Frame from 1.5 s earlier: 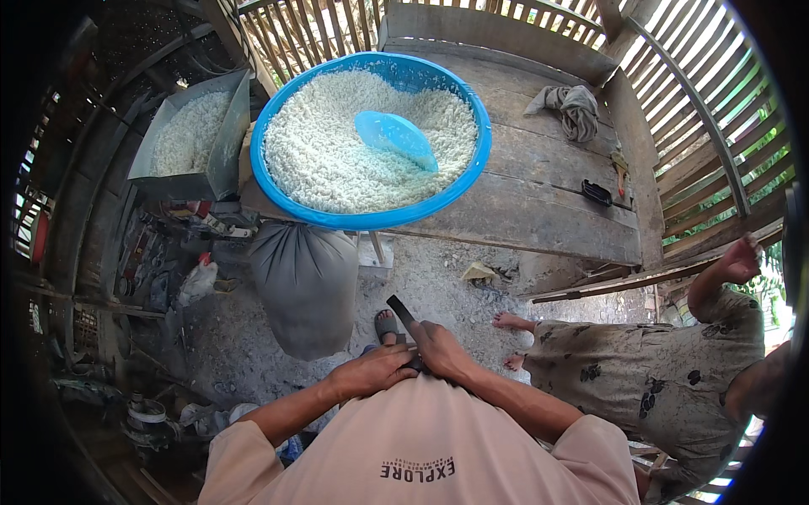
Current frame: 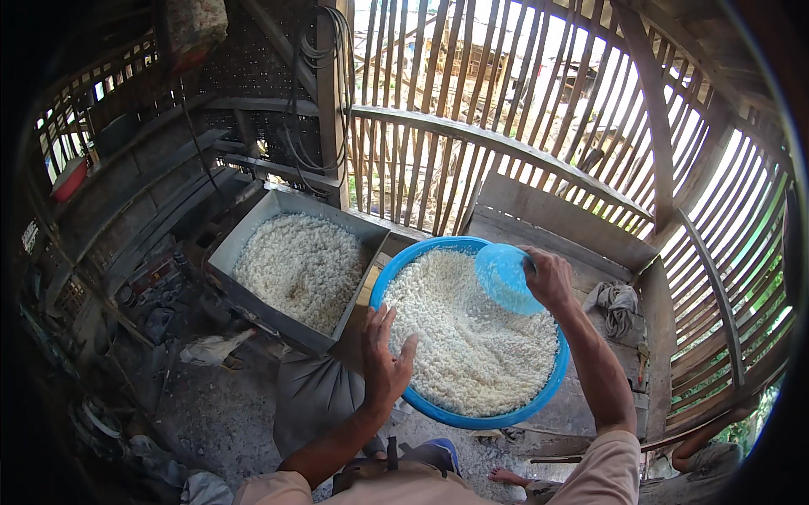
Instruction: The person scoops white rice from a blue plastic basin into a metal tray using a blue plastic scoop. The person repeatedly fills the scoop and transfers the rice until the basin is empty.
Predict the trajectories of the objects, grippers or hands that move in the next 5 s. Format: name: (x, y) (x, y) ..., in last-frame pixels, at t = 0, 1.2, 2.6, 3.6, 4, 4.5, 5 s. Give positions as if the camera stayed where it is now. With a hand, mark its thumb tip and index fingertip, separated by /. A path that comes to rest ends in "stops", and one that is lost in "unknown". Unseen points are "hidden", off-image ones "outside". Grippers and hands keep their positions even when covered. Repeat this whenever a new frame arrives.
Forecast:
light blue plastic scoop: (508, 278) (483, 267) (508, 310) (510, 308) (508, 311) (506, 313) (503, 316)
left hand: (414, 337)/(393, 311) (316, 293)/(308, 274) (301, 340)/(289, 331) (319, 326)/(307, 319) (302, 334)/(294, 323) (281, 324)/(284, 329) (275, 316)/(277, 327)
right hand: (523, 263)/(518, 249) (503, 257)/(496, 256) (527, 303)/(517, 285) (529, 307)/(522, 292) (526, 310)/(520, 295) stops

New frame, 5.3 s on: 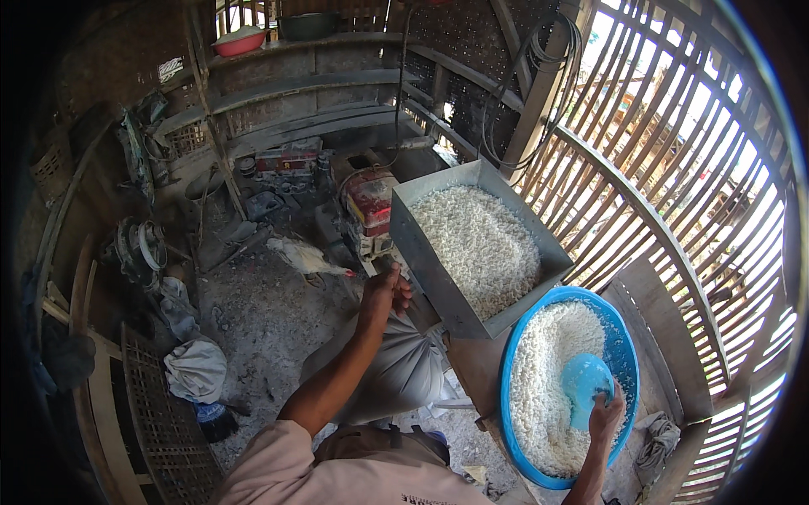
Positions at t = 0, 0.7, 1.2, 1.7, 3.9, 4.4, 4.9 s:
light blue plastic scoop: (588, 388) (590, 387) (577, 380) (579, 382) (599, 388) (566, 329) (542, 334)
left hand: (407, 271)/(410, 284) (426, 306)/(418, 292) (425, 317)/(421, 295) (437, 318)/(428, 292) (543, 355)/(543, 335) (546, 360)/(548, 337) (550, 359)/(552, 328)
right hand: (604, 396)/(609, 378) (607, 395)/(609, 380) (595, 389)/(601, 372) (592, 396)/(600, 376) (612, 398)/(615, 393) (588, 337)/(584, 324) (557, 340)/(555, 322)

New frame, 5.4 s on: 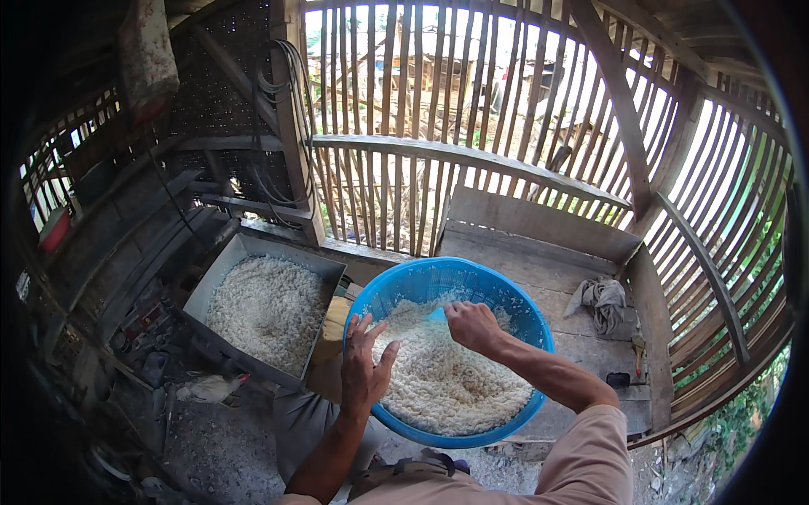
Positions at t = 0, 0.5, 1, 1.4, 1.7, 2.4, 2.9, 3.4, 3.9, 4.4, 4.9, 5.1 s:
light blue plastic scoop: (437, 317) (406, 330) (458, 315) (448, 355) (506, 304) (510, 357) (432, 341) (447, 338) (463, 295) (428, 269) (404, 337) (419, 282)
left hand: (398, 346)/(383, 327) (387, 345)/(372, 326) (386, 347)/(374, 330) (381, 351)/(377, 337) (389, 363)/(386, 349) (397, 367)/(391, 354) (393, 367)/(390, 356) (403, 402)/(381, 390) (365, 380)/(362, 362) (364, 344)/(336, 326) (372, 338)/(342, 317) (380, 337)/(347, 314)
right hand: (460, 311)/(457, 306) (431, 325)/(416, 309) (484, 315)/(476, 298) (477, 350)/(464, 339) (525, 307)/(520, 297) (515, 343)/(518, 348) (458, 338)/(451, 328) (468, 337)/(458, 327) (478, 283)/(462, 274) (442, 259)/(432, 256) (420, 323)/(404, 315) (434, 280)/(423, 273)

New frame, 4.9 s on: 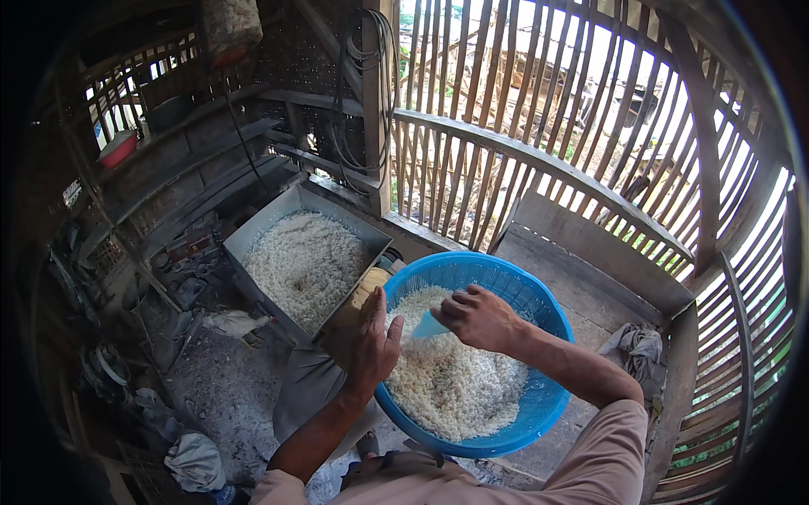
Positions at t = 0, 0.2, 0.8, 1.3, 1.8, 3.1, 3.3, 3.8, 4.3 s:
light blue plastic scoop: (431, 326) (464, 276) (479, 277) (523, 305) (503, 345) (308, 205) (369, 207) (501, 339) (502, 345)
left hand: (399, 317)/(377, 289) (406, 319)/(382, 288) (417, 323)/(395, 292) (412, 334)/(399, 306) (415, 338)/(404, 311) (425, 339)/(414, 317) (410, 340)/(409, 318) (410, 346)/(407, 323) (406, 338)/(404, 315)
right hand: (450, 316)/(438, 305) (478, 278)/(470, 269) (491, 286)/(483, 272) (542, 294)/(533, 281) (523, 331)/(510, 330) (341, 199)/(321, 173) (413, 199)/(394, 176) (519, 324)/(510, 321) (520, 340)/(511, 335)

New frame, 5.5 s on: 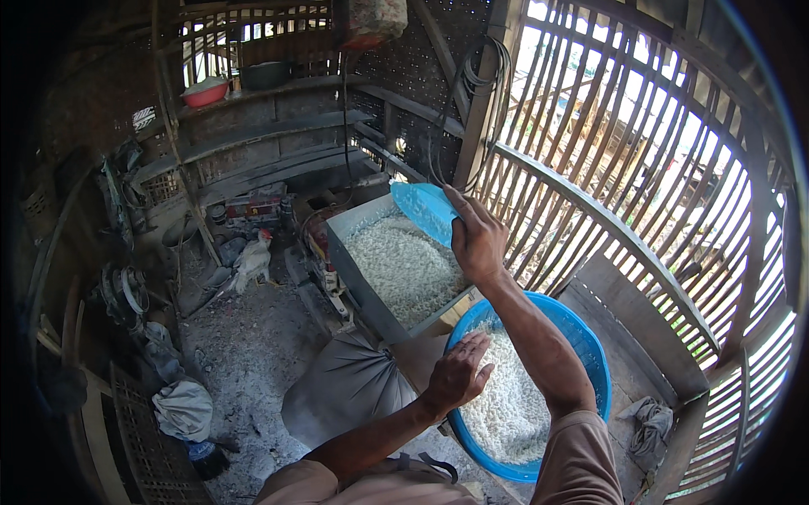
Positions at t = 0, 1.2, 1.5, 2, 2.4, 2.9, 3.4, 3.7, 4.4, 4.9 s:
light blue plastic scoop: (427, 212) (546, 386) (554, 390) (544, 287) (468, 184) (497, 227) (515, 396) (528, 406) stops
left hand: (491, 366)/(487, 340) (482, 367)/(483, 341) (483, 367)/(483, 341) (488, 368)/(487, 342) (493, 367)/(490, 342) (489, 366)/(487, 341) (491, 376)/(494, 358) (511, 379)/(498, 378) (509, 366)/(509, 363) (518, 377)/(508, 373)
right hand: (467, 218)/(453, 188) (560, 385)/(556, 388) (567, 399)/(567, 395) (561, 297)/(560, 293) (500, 200)/(496, 173) (529, 233)/(522, 206) (523, 406)/(519, 385) (522, 407)/(519, 386) (534, 370)/(531, 365) (526, 376)/(525, 364)

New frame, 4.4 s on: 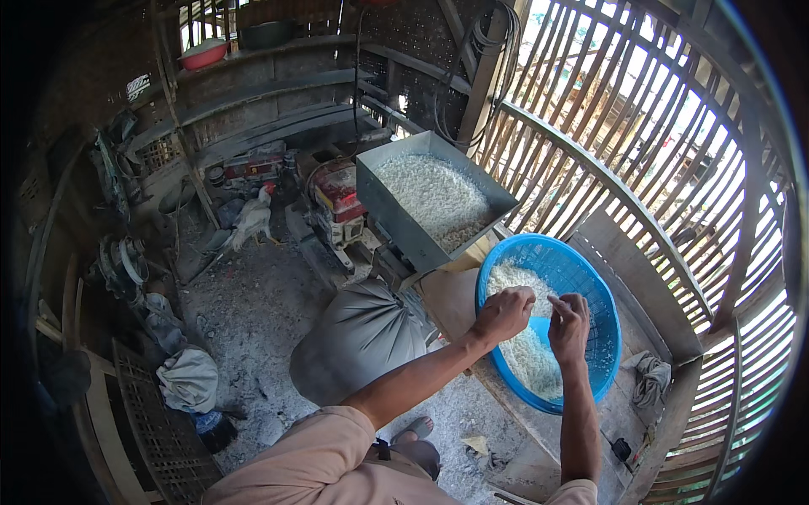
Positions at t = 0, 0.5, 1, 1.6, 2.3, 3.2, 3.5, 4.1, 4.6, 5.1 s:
left hand: (530, 301)/(529, 299) (538, 312)/(528, 309) (533, 308)/(530, 298) (570, 368)/(582, 347) (569, 363)/(588, 342) (555, 324)/(566, 305) (551, 320)/(563, 302) (532, 301)/(548, 292) (539, 280)/(551, 274) (536, 282)/(548, 277)
right hand: (553, 305)/(551, 300) (545, 311)/(545, 300) (544, 312)/(546, 302) (536, 318)/(544, 304) (542, 320)/(547, 302) (557, 321)/(562, 317) (557, 318)/(559, 318) (530, 310)/(540, 302) (486, 322)/(498, 332) (484, 316)/(493, 324)

